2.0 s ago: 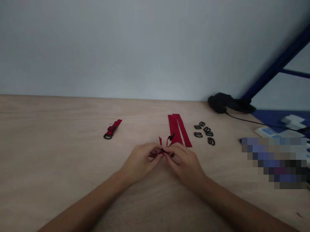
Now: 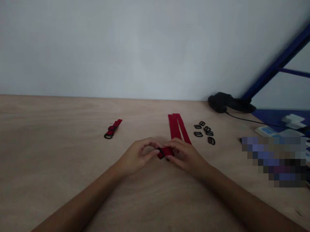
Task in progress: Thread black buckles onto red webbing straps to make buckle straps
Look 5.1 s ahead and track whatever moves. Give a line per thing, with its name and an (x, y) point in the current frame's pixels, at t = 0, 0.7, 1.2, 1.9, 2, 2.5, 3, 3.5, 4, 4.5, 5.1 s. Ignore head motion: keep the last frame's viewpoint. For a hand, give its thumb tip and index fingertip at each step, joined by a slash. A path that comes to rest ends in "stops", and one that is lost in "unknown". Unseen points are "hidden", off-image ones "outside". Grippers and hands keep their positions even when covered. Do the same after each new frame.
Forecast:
red webbing strap: (166, 152) (160, 150) (160, 155) (160, 151) (159, 151) (163, 152) (156, 152) (151, 150) (153, 150) (155, 156) (159, 161)
black slider buckle: (160, 153) (165, 150) (168, 156) (180, 151) (180, 151) (175, 150) (200, 134) hidden hidden hidden hidden
black slider buckle: hidden hidden hidden hidden (146, 149) (142, 149) (139, 149) (135, 149) (140, 148) (158, 156) (161, 160)
left hand: (159, 150)/(162, 149) (153, 155)/(156, 147) (152, 154)/(156, 155) (147, 152)/(153, 151) (147, 152)/(153, 145) (160, 157)/(164, 156) (154, 152)/(158, 150) (141, 150)/(146, 149) (143, 152)/(143, 148) (161, 163)/(162, 155) (162, 169)/(164, 156)
right hand: (169, 155)/(162, 147) (173, 145)/(169, 139) (165, 161)/(164, 155) (181, 155)/(177, 152) (181, 156)/(176, 153) (173, 156)/(169, 148) (196, 134)/(194, 133) (204, 130)/(205, 128) (194, 128)/(193, 127) (164, 157)/(159, 154) (166, 160)/(166, 161)

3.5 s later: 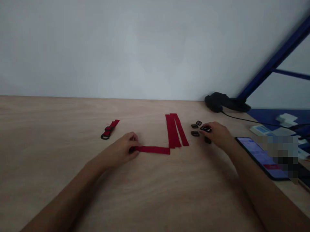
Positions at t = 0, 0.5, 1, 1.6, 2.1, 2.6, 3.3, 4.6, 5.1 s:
red webbing strap: (148, 150) (150, 150) (152, 156) (156, 160) (153, 157) (154, 156) (151, 156) stops
black slider buckle: (132, 149) (137, 148) (154, 155) (158, 160) (156, 157) (157, 155) (157, 155) (156, 153) (162, 154)
left hand: (138, 150)/(143, 149) (139, 152)/(140, 148) (158, 162)/(159, 154) (159, 168)/(161, 155) (159, 164)/(161, 154) (159, 164)/(160, 154) (160, 162)/(159, 149) (156, 163)/(157, 149) (157, 164)/(157, 135)
right hand: (200, 130)/(202, 127) (191, 127)/(190, 127) (161, 156)/(156, 153) (163, 159)/(162, 161) (160, 158)/(160, 158) (163, 161)/(163, 161) (162, 156)/(157, 155) (163, 157)/(156, 153) (164, 150)/(165, 153)

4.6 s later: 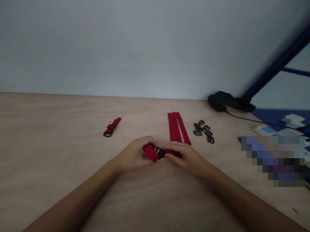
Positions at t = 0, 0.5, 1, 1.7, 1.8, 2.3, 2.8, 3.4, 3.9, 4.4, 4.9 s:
red webbing strap: (152, 153) (154, 155) (163, 153) (168, 151) (164, 150) (169, 151) (155, 141) (163, 127) (166, 126) (166, 129) (166, 129)
red webbing strap: (113, 126) (113, 126) (113, 126) (113, 126) (113, 126) (113, 126) (113, 126) (113, 126) (113, 126) (129, 139) (152, 158)
black slider buckle: (158, 151) (164, 152) (157, 153) (161, 155) (168, 145) (206, 129) hidden hidden hidden hidden hidden
black D-ring: (107, 135) (107, 135) (107, 135) (107, 135) (107, 135) (107, 135) (107, 135) (107, 135) (107, 135) (129, 150) (160, 170)
black slider buckle: (111, 127) (111, 127) (111, 127) (111, 127) (111, 127) (111, 127) (111, 127) (111, 127) (111, 127) (129, 140) (152, 159)
left hand: (159, 161)/(159, 148) (160, 162)/(160, 133) (159, 159)/(165, 149) (162, 160)/(171, 145) (159, 157)/(167, 137) (144, 145)/(151, 147) (162, 146)/(157, 142) (164, 136)/(167, 131) (170, 133)/(169, 129) (129, 123)/(127, 121) (142, 149)/(144, 153)
right hand: (165, 156)/(159, 151) (166, 148)/(168, 152) (169, 150)/(167, 149) (164, 153)/(164, 157) (172, 143)/(172, 148) (206, 127)/(209, 131) (172, 146)/(169, 135) (176, 138)/(172, 130) (174, 140)/(170, 131) (176, 136)/(174, 126) (173, 142)/(171, 138)

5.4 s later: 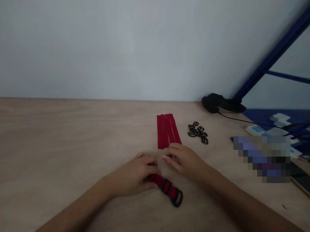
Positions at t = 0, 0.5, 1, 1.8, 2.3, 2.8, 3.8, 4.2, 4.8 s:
red webbing strap: (162, 184) (157, 163) (157, 164) (155, 165) (158, 168) (162, 168) (160, 158) (159, 158) (151, 165)
black D-ring: (178, 198) (172, 164) hidden hidden hidden hidden hidden hidden hidden
black slider buckle: (169, 189) (164, 162) (164, 164) hidden hidden (160, 168) (157, 160) (155, 155) (162, 158)
black slider buckle: (165, 186) (160, 162) (160, 164) hidden hidden hidden hidden hidden hidden
left hand: (158, 187)/(162, 178) (155, 168)/(151, 164) (160, 170)/(162, 162) (157, 171)/(167, 161) (161, 176)/(169, 162) (159, 176)/(170, 164) (158, 167)/(162, 156) (157, 163)/(158, 150) (159, 172)/(162, 155)
right hand: (163, 158)/(167, 162) (162, 170)/(160, 162) (164, 171)/(162, 164) (161, 164)/(166, 165) (165, 166)/(169, 167) (162, 165)/(170, 169) (165, 156)/(169, 158) (160, 174)/(153, 148) (160, 159)/(157, 154)

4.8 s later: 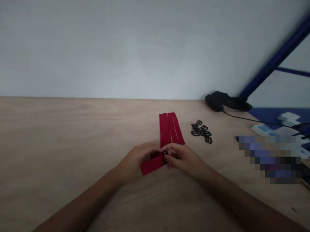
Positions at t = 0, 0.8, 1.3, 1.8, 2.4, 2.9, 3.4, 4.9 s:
red webbing strap: (155, 163) (161, 158) (164, 155) (160, 158) (160, 162) (157, 159) (158, 154) (163, 158)
black D-ring: hidden (170, 160) (181, 153) (172, 158) (176, 162) (173, 156) (174, 150) hidden
black slider buckle: (165, 157) (170, 155) (179, 153) (171, 156) (170, 160) (169, 155) (171, 150) (178, 154)
left hand: (162, 171)/(165, 153) (163, 171)/(168, 150) (154, 159)/(157, 152) (158, 162)/(162, 149) (161, 166)/(168, 154) (155, 150)/(161, 148) (160, 166)/(163, 139) (155, 165)/(157, 161)
right hand: (163, 157)/(160, 152) (169, 158)/(164, 155) (179, 156)/(177, 154) (170, 157)/(166, 154) (168, 166)/(156, 155) (167, 162)/(161, 153) (169, 156)/(166, 146) (179, 163)/(172, 153)

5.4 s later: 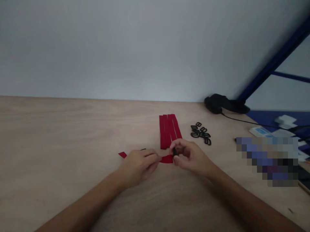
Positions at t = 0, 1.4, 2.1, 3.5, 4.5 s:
red webbing strap: (164, 159) (166, 161) (161, 153) (154, 132) (146, 150)
black slider buckle: (175, 153) (189, 129) stops
black slider buckle: (143, 150) (146, 151) (155, 166) hidden hidden
left hand: (157, 160)/(160, 163) (143, 150)/(147, 151) (147, 154)/(157, 150) (155, 143)/(160, 133) (149, 153)/(153, 155)
right hand: (173, 158)/(171, 150) (165, 150)/(163, 150) (159, 167)/(156, 168) (169, 151)/(163, 140) (172, 142)/(169, 139)

